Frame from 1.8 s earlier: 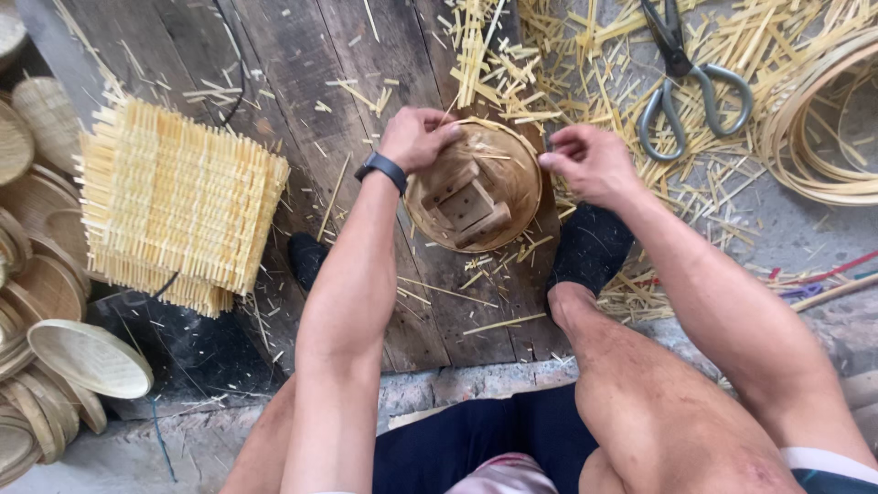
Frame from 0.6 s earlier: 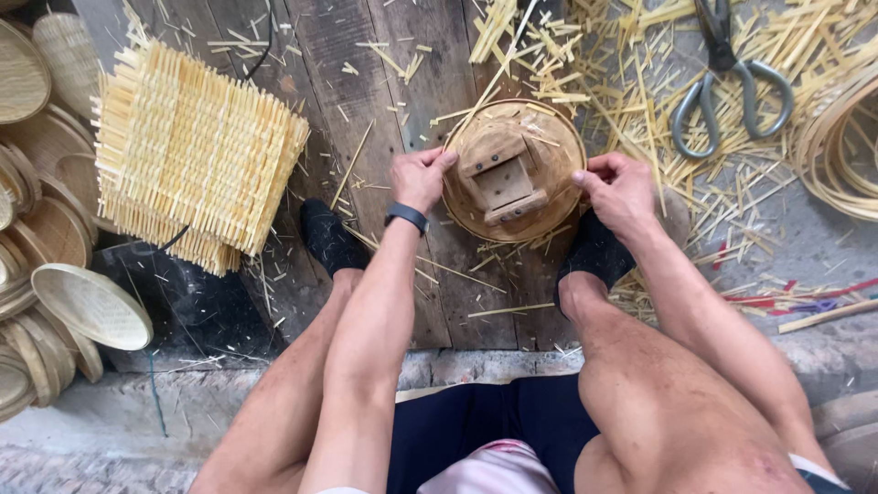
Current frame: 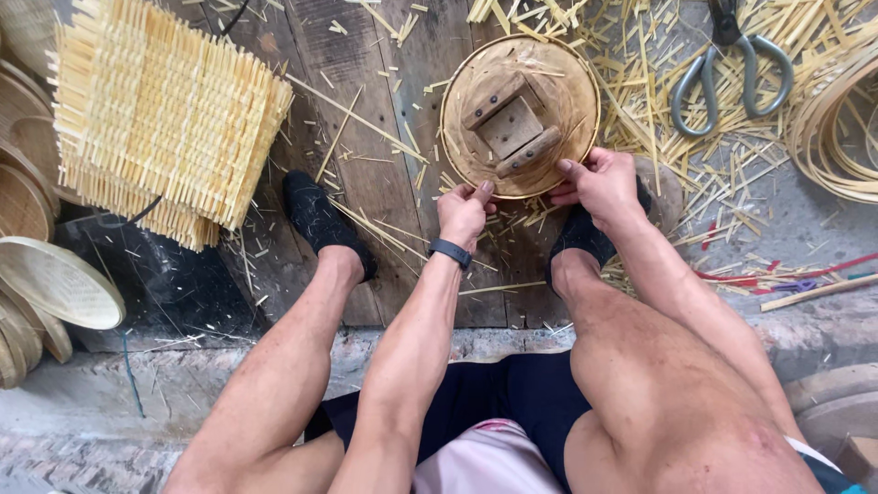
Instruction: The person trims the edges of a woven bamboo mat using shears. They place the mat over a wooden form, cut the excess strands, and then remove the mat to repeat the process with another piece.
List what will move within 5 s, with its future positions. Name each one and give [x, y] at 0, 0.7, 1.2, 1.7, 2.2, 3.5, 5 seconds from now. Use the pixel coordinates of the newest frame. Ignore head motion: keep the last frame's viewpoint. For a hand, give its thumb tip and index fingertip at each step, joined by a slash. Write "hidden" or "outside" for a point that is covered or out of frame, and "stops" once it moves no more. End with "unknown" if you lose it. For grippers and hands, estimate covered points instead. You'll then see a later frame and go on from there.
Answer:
round wooden form with block handle: [519, 117] [529, 126] [544, 154] [624, 136] [519, 144] hidden hidden
round woven bamboo tray: [520, 119] [511, 111] [485, 121] [427, 68] hidden hidden hidden
woven bamboo mat: [176, 113] [176, 113] [176, 113] [176, 113] [176, 113] [477, 120] [459, 98]
left hand: [490, 183]/[491, 192] [462, 157]/[466, 123] [408, 115]/[428, 121] [383, 122]/[401, 132] [470, 132]/[477, 144] [457, 219]/[474, 200] [312, 136]/[296, 125]
right hand: [561, 160]/[557, 163] [512, 157]/[584, 97] [566, 168]/[582, 121] [656, 158]/[669, 123] [593, 129]/[542, 122] [552, 125]/[553, 121] outside

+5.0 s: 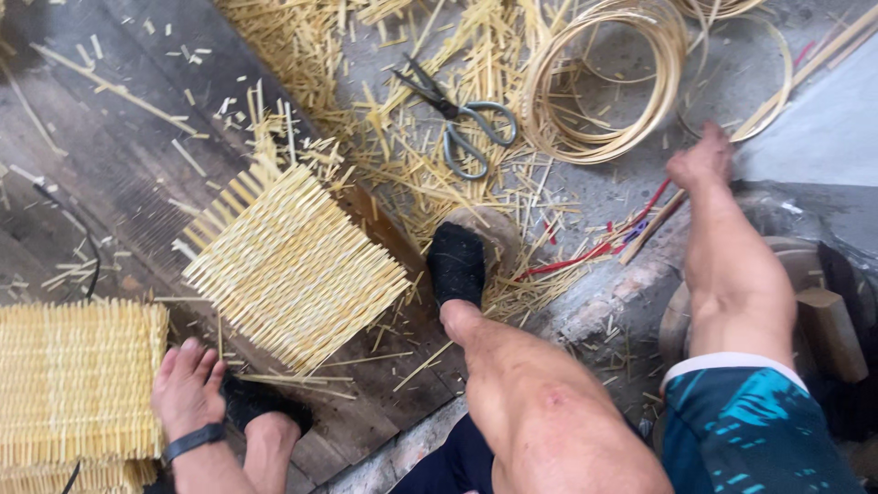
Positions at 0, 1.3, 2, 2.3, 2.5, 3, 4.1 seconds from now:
thin bamboo hoop: [734, 75] [242, 353] [263, 284] [288, 269] [287, 267] [289, 272] [291, 281]
left hand: [191, 348]/[177, 346] [80, 389]/[148, 383] [194, 319]/[203, 315] [241, 312]/[232, 306] [241, 308]/[234, 306] [247, 308]/[239, 307] [288, 284]/[272, 273]
right hand: [681, 152]/[709, 122] [223, 268]/[257, 302] [311, 233]/[310, 221] [331, 228]/[327, 211] [330, 226]/[328, 214] [324, 235]/[322, 219] [302, 310]/[284, 269]

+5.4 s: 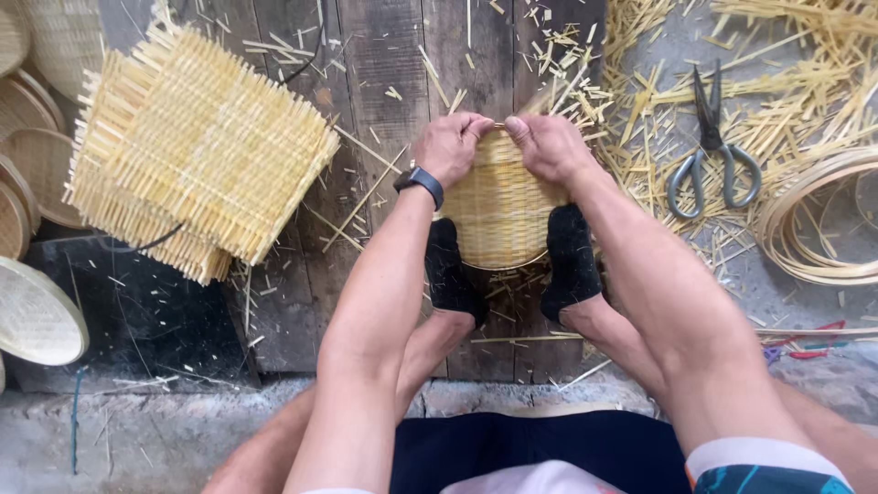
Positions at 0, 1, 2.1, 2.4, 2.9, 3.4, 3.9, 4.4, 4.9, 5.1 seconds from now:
round wooden form with block handle: hidden hidden [529, 206] [530, 196] [551, 188] [533, 173] [540, 174] [542, 176] [556, 177] [554, 174]
woven bamboo mat: [502, 192] [498, 199] [531, 212] [536, 197] [557, 186] [535, 173] [543, 174] [545, 176] [556, 181] [555, 177]
thin bamboo hoop: [502, 196] [500, 200] [529, 209] [534, 196] [554, 188] [533, 173] [540, 174] [542, 176] [553, 180] [552, 177]
large metal shears: [711, 141] [711, 141] [711, 141] [711, 141] [711, 141] [697, 164] [665, 178] [634, 156] [621, 147] [639, 154]
left hand: [487, 118]/[486, 119] [431, 174]/[437, 182] [485, 247]/[489, 240] [443, 217]/[442, 207] [508, 188]/[492, 160] [537, 214]/[513, 133] [557, 203]/[506, 138] [550, 221]/[518, 142] [531, 225]/[555, 140] [572, 203]/[505, 148]
right hand: [506, 126]/[511, 131] [424, 156]/[460, 144] [550, 248]/[564, 173] [540, 239]/[491, 175] [534, 228]/[537, 156] [675, 211]/[693, 205] [643, 205]/[681, 177] [634, 174]/[663, 159] [636, 159]/[660, 160] [648, 167]/[674, 159]

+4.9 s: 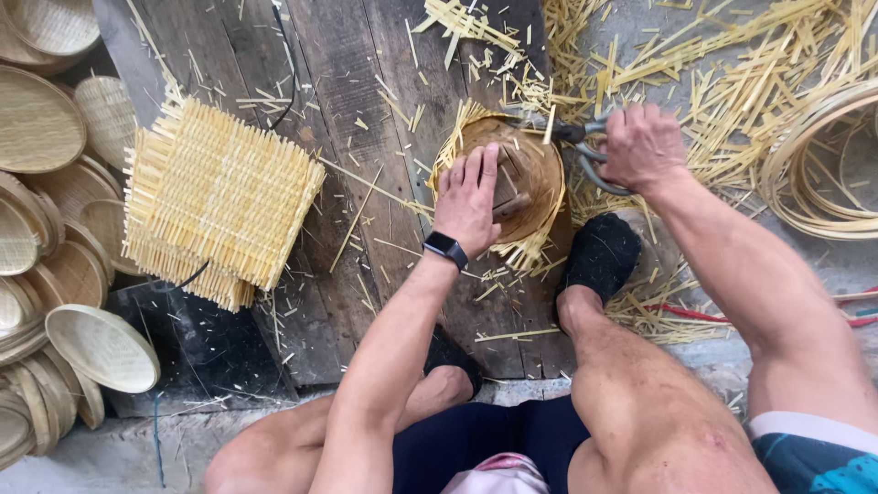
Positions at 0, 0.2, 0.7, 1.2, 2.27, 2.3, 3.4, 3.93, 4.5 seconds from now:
round wooden form with block handle: [505, 176] [498, 175] [503, 181] [504, 191] [498, 191] [499, 191] [494, 194] [487, 190] [497, 193]
woven bamboo mat: [502, 180] [496, 177] [499, 181] [501, 188] [495, 191] [497, 191] [494, 194] [487, 190] [497, 193]
thin bamboo hoop: [502, 180] [496, 177] [502, 181] [502, 190] [496, 191] [497, 191] [494, 194] [487, 190] [497, 193]
large metal shears: [576, 133] [593, 138] [580, 136] [573, 137] [577, 140] [575, 139] [583, 146] [562, 141] [685, 89]
left hand: [494, 225]/[491, 142] [525, 199]/[443, 159] [512, 222]/[481, 145] [492, 230]/[507, 152] [502, 237]/[489, 154] [501, 239]/[494, 155] [488, 246]/[510, 167] [523, 218]/[492, 164] [485, 163]/[461, 134]
right hand: [603, 141]/[631, 138] [614, 148]/[642, 134] [597, 151]/[634, 135] [604, 143]/[627, 133] [594, 155]/[628, 139] [587, 157]/[623, 137] [623, 139]/[637, 139] [593, 149]/[615, 128] [665, 141]/[733, 113]

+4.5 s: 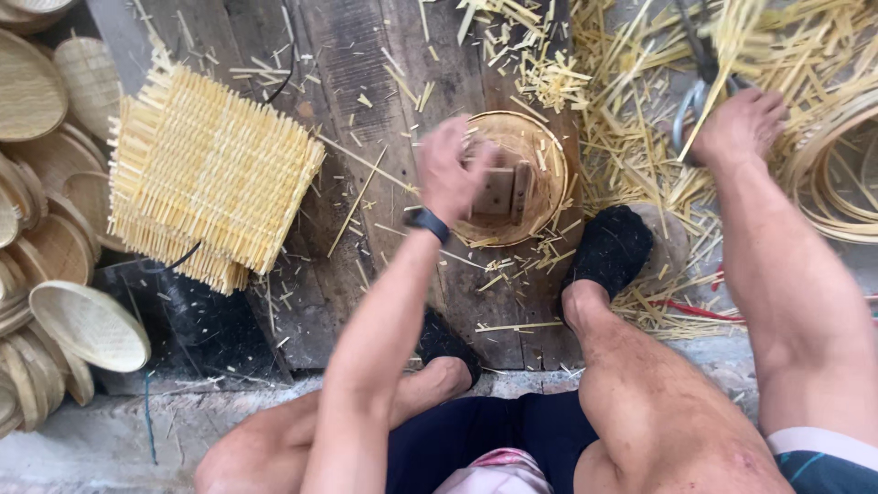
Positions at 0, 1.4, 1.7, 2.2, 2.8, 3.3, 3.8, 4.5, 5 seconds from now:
round wooden form with block handle: [503, 178] [518, 182] [516, 179] [509, 165] [549, 195] [584, 201] [489, 176] [468, 155] hidden
woven bamboo mat: [503, 178] [517, 186] [515, 183] [497, 167] [463, 185] outside hidden hidden hidden
woven bamboo mat: [222, 167] [222, 167] [222, 167] [222, 167] [222, 167] [222, 167] [222, 167] [197, 155] [458, 161]
thin bamboo hoop: [503, 178] [518, 185] [516, 182] [501, 164] [470, 182] outside hidden hidden hidden
large metal shears: [708, 69] [688, 82] stops
left hand: [491, 145]/[466, 114] [453, 180]/[447, 172] [488, 234]/[493, 237] [472, 227]/[457, 190] [457, 189]/[456, 161] [379, 103]/[392, 100] [415, 157]/[409, 147] [251, 201]/[240, 202] [421, 248]/[430, 229]
right hand: [682, 125]/[757, 96] [582, 180]/[587, 175] [562, 210]/[558, 209] [576, 189]/[580, 172] [593, 194]/[570, 171] [632, 205]/[606, 182] [547, 170]/[539, 159] [540, 171]/[532, 170] [565, 154]/[546, 152]

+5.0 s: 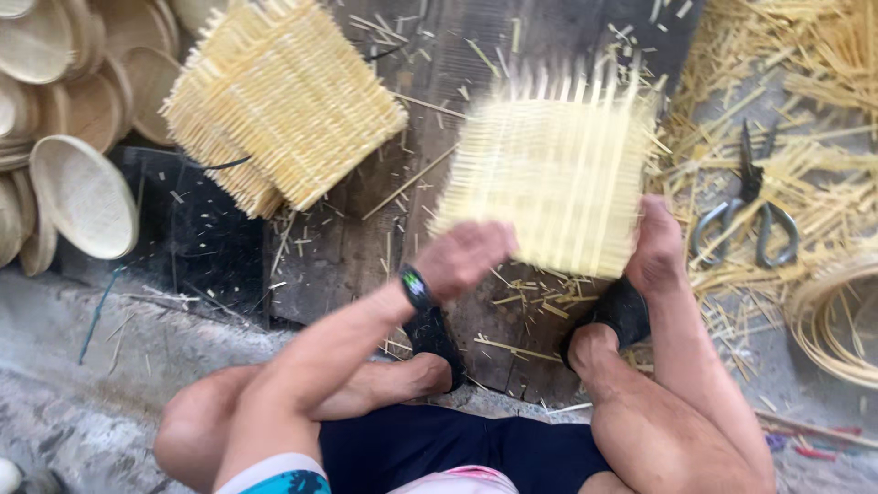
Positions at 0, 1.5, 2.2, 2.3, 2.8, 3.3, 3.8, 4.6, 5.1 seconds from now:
thin bamboo hoop: hidden outside outside outside [638, 280] [579, 226] [531, 173] [538, 164] [539, 168]
left hand: [481, 245]/[502, 229] [441, 155]/[420, 146] [419, 135]/[407, 124] [442, 144]/[436, 136] [473, 160]/[508, 187] [456, 168]/[473, 196] [462, 160]/[456, 153] [473, 158]/[469, 151] [474, 162]/[467, 153]
right hand: [646, 206]/[624, 200] outside outside outside [682, 426]/[692, 408] [735, 168]/[705, 217] [604, 180]/[614, 172] [610, 168]/[617, 159] [615, 174]/[622, 165]

